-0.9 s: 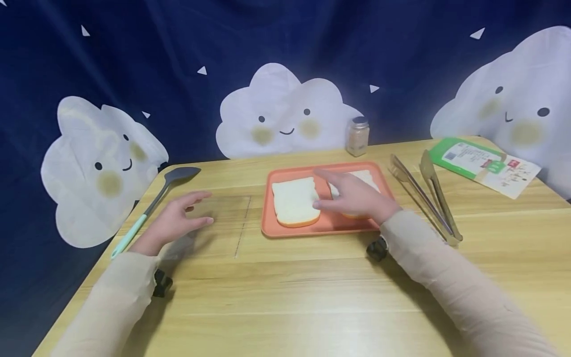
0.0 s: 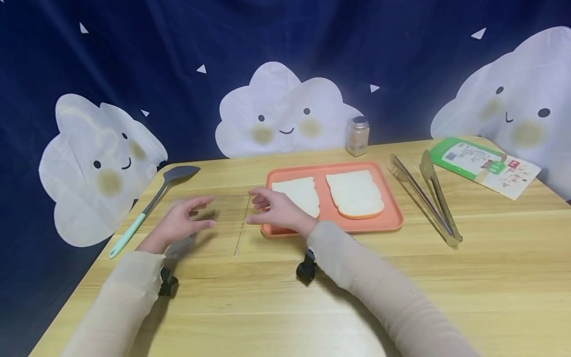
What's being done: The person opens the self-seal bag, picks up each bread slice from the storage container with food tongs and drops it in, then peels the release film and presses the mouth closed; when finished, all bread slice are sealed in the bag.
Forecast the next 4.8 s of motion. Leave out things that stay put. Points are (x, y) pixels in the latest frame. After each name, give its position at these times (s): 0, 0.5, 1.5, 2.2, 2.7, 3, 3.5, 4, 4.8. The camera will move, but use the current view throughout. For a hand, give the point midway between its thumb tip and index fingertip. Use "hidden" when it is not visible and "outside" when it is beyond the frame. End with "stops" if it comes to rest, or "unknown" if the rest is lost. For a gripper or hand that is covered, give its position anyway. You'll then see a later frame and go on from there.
clear self-seal plastic bag: (212, 226) (212, 226) (208, 227) (207, 226) (202, 220) (197, 218) (200, 216) (200, 214) (202, 219)
left hand: (212, 211) (212, 215) (213, 225) (212, 221) (210, 214) (217, 214) (210, 211) (194, 198) (204, 213)
right hand: (245, 206) (232, 212) (235, 218) stops

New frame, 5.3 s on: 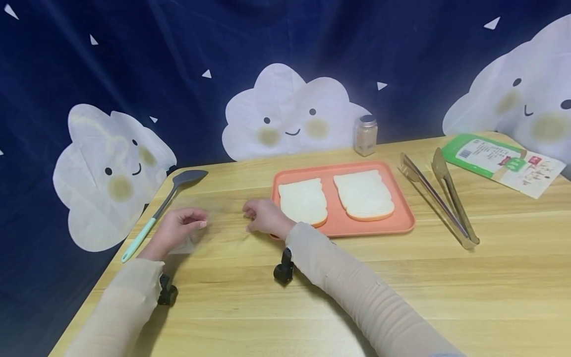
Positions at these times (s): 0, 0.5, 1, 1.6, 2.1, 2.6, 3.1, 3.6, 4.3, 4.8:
left hand: (203, 220) (202, 227) (196, 218) (200, 223) (195, 221) (198, 226) (200, 229) (199, 232) (189, 216) (180, 209)

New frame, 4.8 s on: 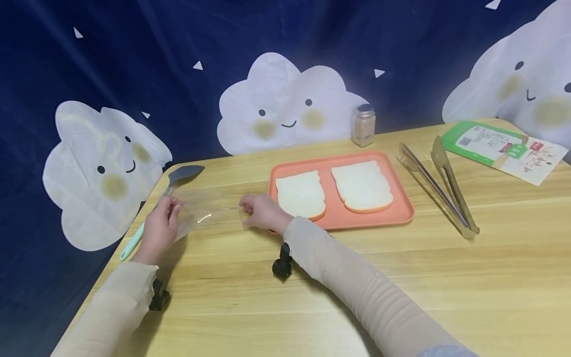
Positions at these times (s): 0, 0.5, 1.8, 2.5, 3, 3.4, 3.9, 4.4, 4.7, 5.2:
metal food tongs: (443, 189) (443, 189) (443, 189) (443, 188) (442, 185) (421, 184) (383, 192) (360, 204) (347, 211) (344, 213)
left hand: (175, 206) (191, 220) stops
right hand: (238, 216) (238, 216) (379, 164) (448, 184) (449, 186) (424, 187) (389, 200) (364, 208) (356, 214) (352, 218)

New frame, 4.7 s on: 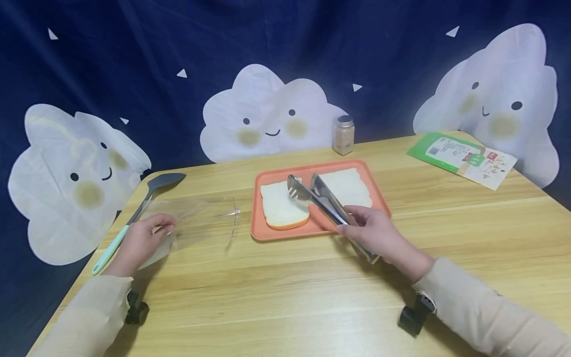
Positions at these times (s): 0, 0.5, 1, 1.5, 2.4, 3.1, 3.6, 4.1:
metal food tongs: (333, 214) (329, 217) (327, 216) (322, 210) (299, 203) (285, 207) (280, 209) (284, 204)
white bread slice: (285, 204) (285, 204) (282, 202) (281, 198) (270, 195) (262, 198) (260, 198) (263, 195)
right hand: (340, 218) (336, 222) (333, 222) (330, 221) (309, 219) (296, 224) (291, 224) (293, 220)

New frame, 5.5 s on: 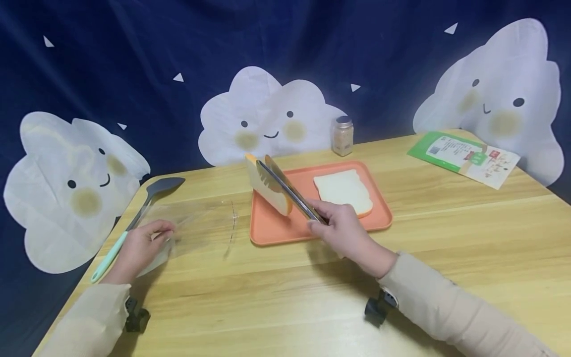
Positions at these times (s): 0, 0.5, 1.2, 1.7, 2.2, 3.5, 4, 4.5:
metal food tongs: (296, 199) (293, 205) (298, 207) (298, 207) (306, 201) (313, 216) (306, 221) (299, 231)
white bread slice: (269, 185) (266, 193) (275, 185) (271, 187) (279, 184) (275, 199) (266, 207) (258, 218)
left hand: (169, 233) (170, 231) (170, 232) (171, 232) (171, 232) (170, 227) (170, 224) (178, 224)
right hand: (303, 213) (303, 216) (303, 214) (305, 213) (313, 209) (320, 219) (315, 224) (307, 235)

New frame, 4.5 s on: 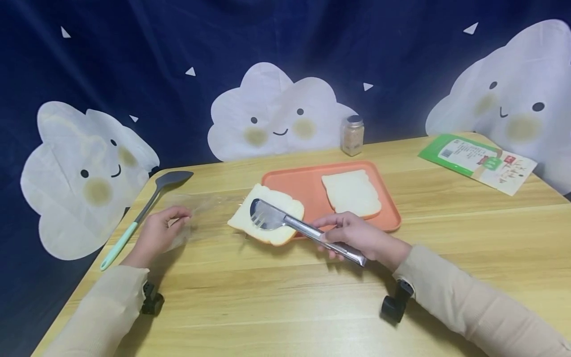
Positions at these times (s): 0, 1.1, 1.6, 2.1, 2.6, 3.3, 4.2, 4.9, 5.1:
metal food tongs: (306, 230) (293, 238) (283, 235) (283, 234) (282, 232) (280, 236) (278, 236) (276, 234) (275, 233)
white bread slice: (266, 215) (251, 230) (241, 230) (243, 229) (243, 226) (240, 232) stops
left hand: (187, 218) (194, 222) (193, 220) (194, 219) (197, 223) (215, 221) (208, 210) (214, 215) (215, 216)
right hand: (314, 234) (300, 242) (293, 239) (290, 236) (290, 235) (286, 239) (283, 237) stops

